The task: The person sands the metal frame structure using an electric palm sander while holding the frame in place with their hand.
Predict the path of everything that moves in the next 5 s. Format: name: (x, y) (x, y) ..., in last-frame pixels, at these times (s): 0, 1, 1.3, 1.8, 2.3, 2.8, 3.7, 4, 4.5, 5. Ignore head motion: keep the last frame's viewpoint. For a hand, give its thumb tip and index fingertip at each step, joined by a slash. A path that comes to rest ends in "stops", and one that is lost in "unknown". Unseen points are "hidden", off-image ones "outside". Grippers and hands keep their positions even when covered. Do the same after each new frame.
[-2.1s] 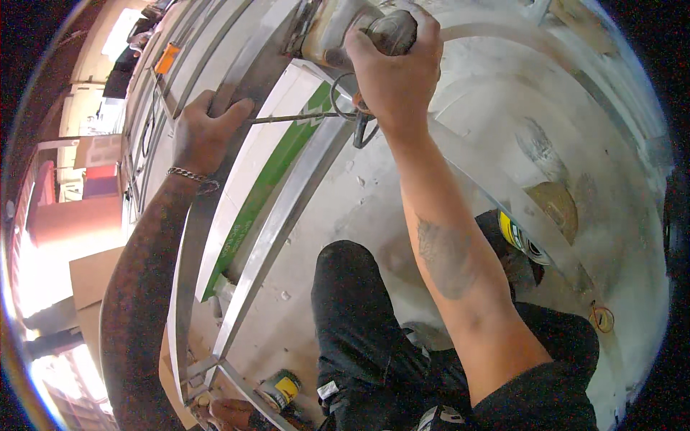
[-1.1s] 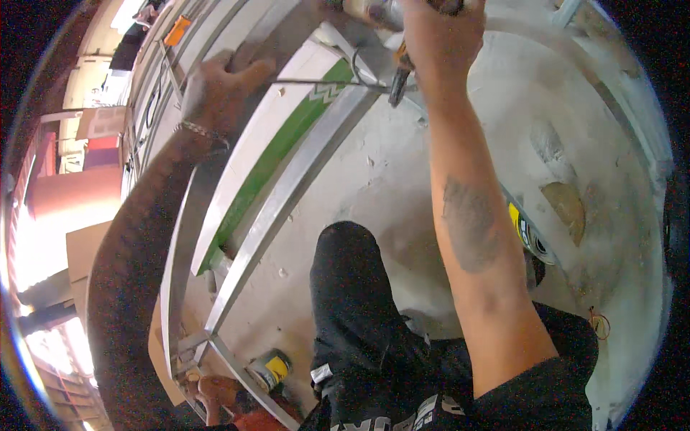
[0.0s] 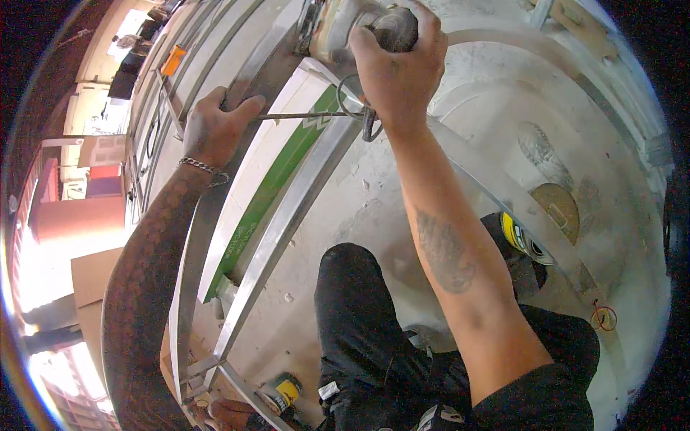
electric palm sander: (356, 28) (359, 23) (352, 26) (357, 20) (356, 20) (348, 27) (345, 44) (345, 37) (348, 33) (348, 33)

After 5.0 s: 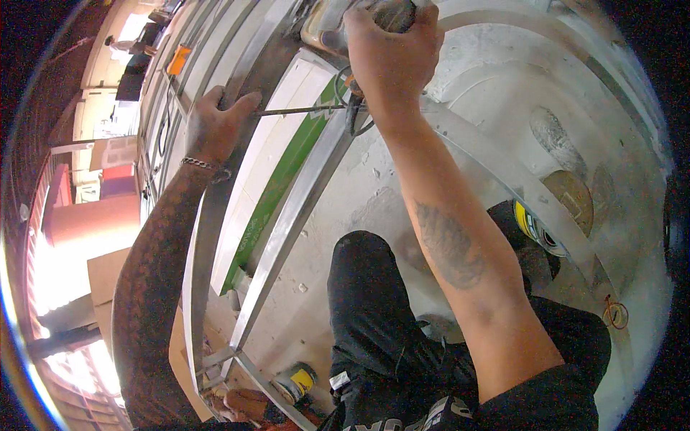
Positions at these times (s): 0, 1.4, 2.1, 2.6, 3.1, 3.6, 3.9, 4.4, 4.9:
electric palm sander: (343, 20) (346, 18) (349, 14) (348, 18) (349, 19) (359, 35) (357, 35) stops
right hand: (365, 12)/outside (365, 14)/outside (367, 14)/outside (363, 19)/outside (364, 17)/outside (371, 36)/(416, 23) (369, 37)/(412, 19) (363, 38)/(409, 20) (363, 36)/(407, 19)

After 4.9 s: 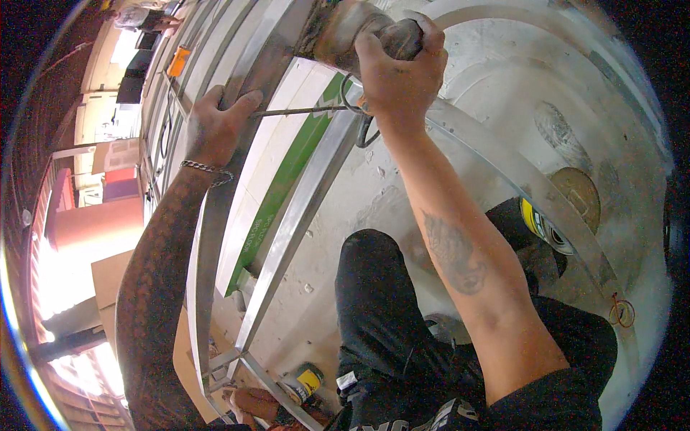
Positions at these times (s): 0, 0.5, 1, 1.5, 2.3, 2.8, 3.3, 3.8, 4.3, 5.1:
electric palm sander: (356, 36) (353, 21) (356, 25) (350, 27) (348, 24) (347, 21) (359, 12) (366, 43) (353, 27) (355, 16)
right hand: (365, 33)/(410, 15) (374, 21)/outside (372, 28)/(412, 1) (368, 29)/(408, 1) unknown

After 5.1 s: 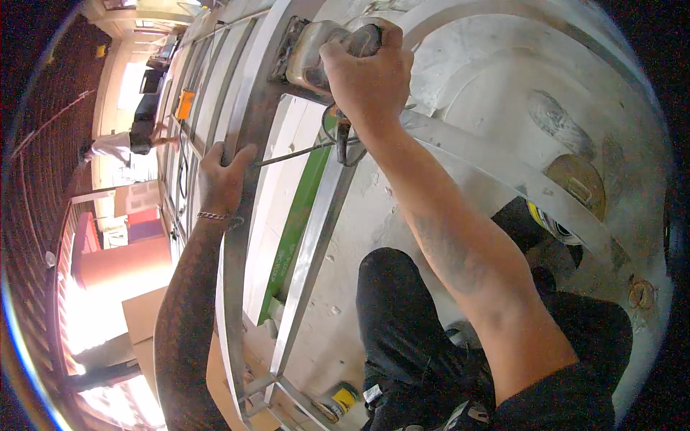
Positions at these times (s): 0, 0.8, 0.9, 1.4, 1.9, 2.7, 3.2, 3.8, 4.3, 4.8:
electric palm sander: (321, 56) (337, 6) outside (309, 33) outside (325, 32) (318, 50) (313, 55) (314, 56) (319, 52)
left hand: (251, 144)/(243, 149) (247, 149)/(239, 157) (249, 147)/(241, 157) (244, 160)/(236, 162) (249, 153)/(239, 158) stops
right hand: (332, 50)/(369, 29) outside outside (321, 30)/(361, 5) outside (333, 30)/outside (333, 55)/(350, 12) (336, 71)/(318, 31) (340, 72)/(317, 33) (341, 68)/(327, 28)

